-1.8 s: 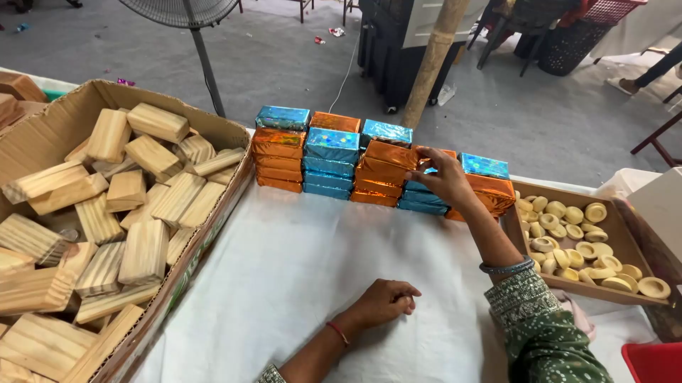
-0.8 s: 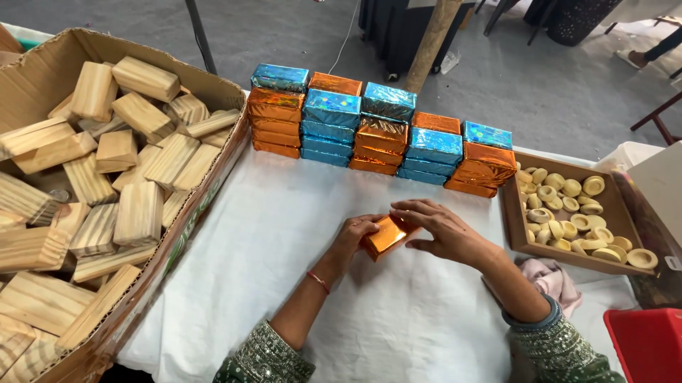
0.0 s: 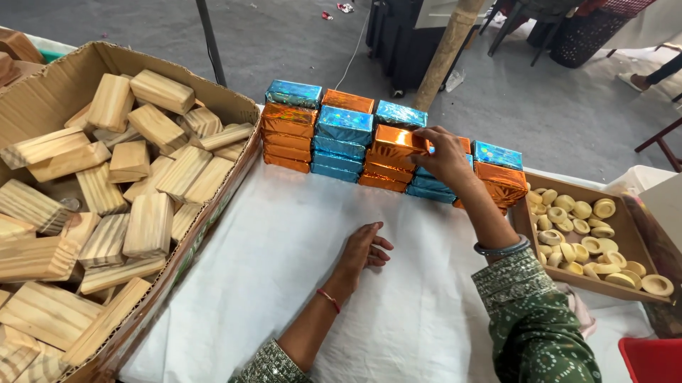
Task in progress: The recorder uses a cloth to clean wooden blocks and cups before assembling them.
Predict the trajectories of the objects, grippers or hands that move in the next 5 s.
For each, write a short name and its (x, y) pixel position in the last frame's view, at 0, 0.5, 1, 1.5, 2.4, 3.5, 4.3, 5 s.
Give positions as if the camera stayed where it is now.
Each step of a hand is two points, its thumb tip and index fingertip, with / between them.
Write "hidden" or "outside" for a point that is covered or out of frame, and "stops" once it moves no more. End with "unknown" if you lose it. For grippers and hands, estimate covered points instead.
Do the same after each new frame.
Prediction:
pale pink cloth: (579, 312) (579, 312) (579, 312) (579, 312) (579, 312) (508, 299) (480, 282) (479, 267)
wooden two-hole box with swivel lid: (32, 259) (32, 259) (32, 259) (32, 259) (32, 259) (32, 259) (32, 259) (39, 246)
left hand: (375, 225)/(383, 226) (381, 231)/(387, 232) (386, 239)/(391, 239) (387, 243)/(391, 241) (385, 248)/(390, 249) (387, 251)/(389, 248) (289, 200)/(287, 190) (38, 269)/(42, 222)
right hand: (409, 162)/(414, 134) (405, 156)/(417, 131) (416, 159)/(431, 139) (404, 156)/(427, 129) (482, 263)/(487, 250) (460, 294)/(458, 266) (456, 278)/(460, 249) (462, 274)/(469, 243)

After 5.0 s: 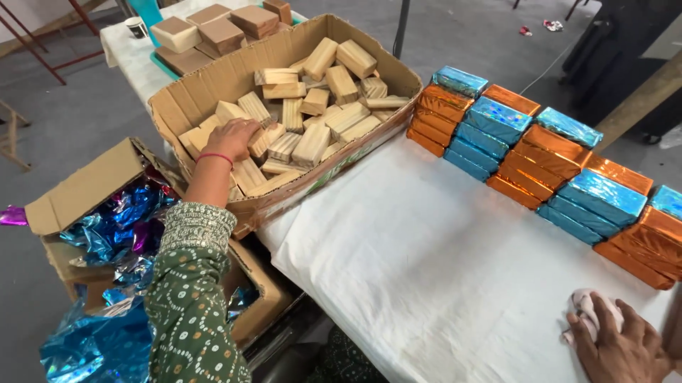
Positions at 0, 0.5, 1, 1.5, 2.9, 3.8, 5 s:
pale pink cloth: (593, 312) (599, 314) (591, 313) (588, 316) (586, 313) (586, 314) (545, 295)
wooden two-hole box with swivel lid: (254, 135) (258, 104) (264, 132) (264, 132) (289, 108) (519, 294) (532, 294)
plain wooden block: (230, 112) (221, 118) (214, 123) (267, 105) hidden hidden hidden
left hand: (244, 153)/(256, 125) (254, 96)/(248, 87) (231, 140)/(203, 125) (242, 102)/(256, 106) (288, 123)/(269, 97) (504, 312)/(511, 274) (525, 312)/(535, 281)
right hand: (569, 327)/(595, 300) (578, 335)/(579, 313) (571, 335)/(573, 317) (576, 329)/(589, 303) (574, 328)/(583, 301) (576, 331)/(574, 299) (524, 317)/(524, 289)

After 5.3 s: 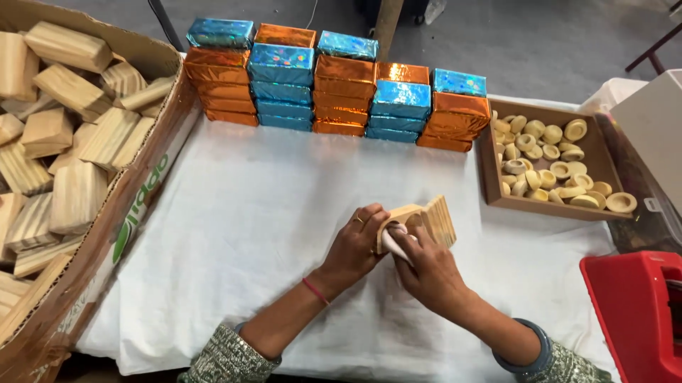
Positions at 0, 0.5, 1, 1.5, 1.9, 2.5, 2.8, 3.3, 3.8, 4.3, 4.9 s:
pale pink cloth: (395, 240) (419, 224) (390, 236) (406, 290) (390, 240) (396, 255) (415, 272) (359, 269) (376, 255) (395, 232) (398, 248)
wooden two-hole box with swivel lid: (399, 223) (380, 214) (368, 210) (384, 224) (376, 216) (385, 224) (374, 211) (331, 188) (354, 199) (373, 230) (378, 213)
left hand: (388, 240)/(387, 212) (385, 234)/(370, 196) (352, 205)/(379, 199) (366, 238)/(383, 197) (353, 202)/(386, 212) (372, 224)/(393, 215) (359, 214)/(375, 193) (316, 183)/(334, 178) (334, 185)/(360, 192) (363, 202)/(394, 224) (365, 206)/(377, 183)
right hand: (398, 259)/(390, 228) (423, 241)/(415, 215) (390, 247)/(379, 227) (401, 263)/(384, 251) (394, 257)/(387, 237) (398, 269)/(386, 245) (406, 252)/(393, 240) (369, 287)/(353, 269) (376, 264)/(370, 241) (392, 244)/(386, 229) (385, 251)/(389, 241)

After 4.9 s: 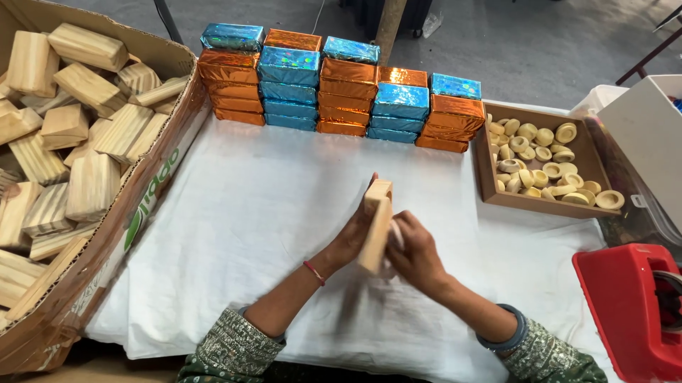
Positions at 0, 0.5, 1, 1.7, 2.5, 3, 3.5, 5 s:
pale pink cloth: (394, 238) (384, 234) (394, 251) (416, 192) (408, 202) (416, 202) (413, 228) (415, 242)
wooden two-hole box with swivel lid: (376, 207) (371, 212) (365, 212) (382, 241) (382, 213) (396, 203) (398, 192) (399, 192)
left hand: (364, 199)/(375, 180) (362, 197)/(375, 185) (365, 199)/(374, 183) (383, 221)/(396, 228) (373, 191)/(395, 198) (395, 190)/(400, 176) (394, 194)/(397, 168) (392, 201)/(391, 166)
right hand: (382, 242)/(386, 233) (386, 238)/(376, 224) (390, 239)/(379, 235) (412, 200)/(416, 182) (410, 209)/(408, 192) (401, 217)/(409, 191) (415, 208)/(402, 192) (401, 225)/(389, 218)

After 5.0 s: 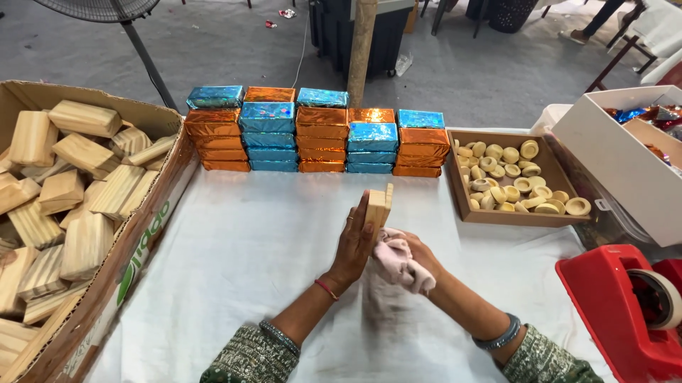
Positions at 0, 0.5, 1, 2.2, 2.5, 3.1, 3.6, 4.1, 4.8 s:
pale pink cloth: (400, 261) (379, 240) (386, 225) (397, 263) (394, 227) (401, 250) (387, 271) (381, 266) (407, 220)
wooden two-hole box with swivel lid: (375, 214) (367, 224) (372, 235) (380, 232) (373, 240) (372, 232) (371, 227) (373, 225) (365, 230)
left hand: (369, 223)/(366, 190) (353, 210)/(373, 213) (364, 216)/(382, 222) (374, 219)/(389, 228) (369, 218)/(385, 237) (362, 217)/(379, 231) (371, 223)/(370, 204) (361, 216)/(374, 211) (354, 214)/(375, 229)
right hand: (384, 246)/(372, 240) (375, 250)/(378, 237) (387, 249)/(381, 225) (394, 240)/(388, 226) (393, 240)/(384, 223) (396, 235)/(389, 225) (377, 258)/(373, 245) (377, 265)/(373, 245) (396, 242)/(406, 212)

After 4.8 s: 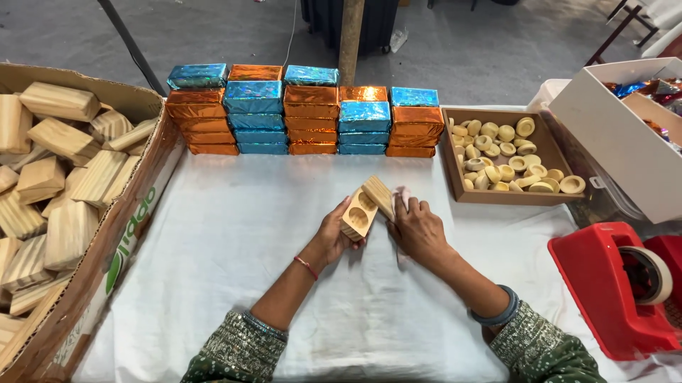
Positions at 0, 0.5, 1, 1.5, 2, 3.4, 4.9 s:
pale pink cloth: (402, 202) (397, 199) (406, 245) (406, 228) (395, 203) (399, 269) (368, 235)
wooden two-hole box with swivel lid: (359, 214) (362, 211) (362, 193) (349, 195) (371, 214) (371, 205) (348, 196)
left hand: (348, 197)/(369, 212) (347, 193)/(367, 213) (377, 211)/(336, 172) (339, 193)/(354, 190) (365, 206)/(381, 218) (362, 202)/(365, 181) (332, 188)/(351, 188)
right hand: (391, 225)/(401, 195) (393, 221)/(395, 195) (394, 229)/(396, 215) (394, 226)/(390, 211) (393, 223)/(385, 198) (385, 240)/(374, 223) (361, 261)/(356, 236)

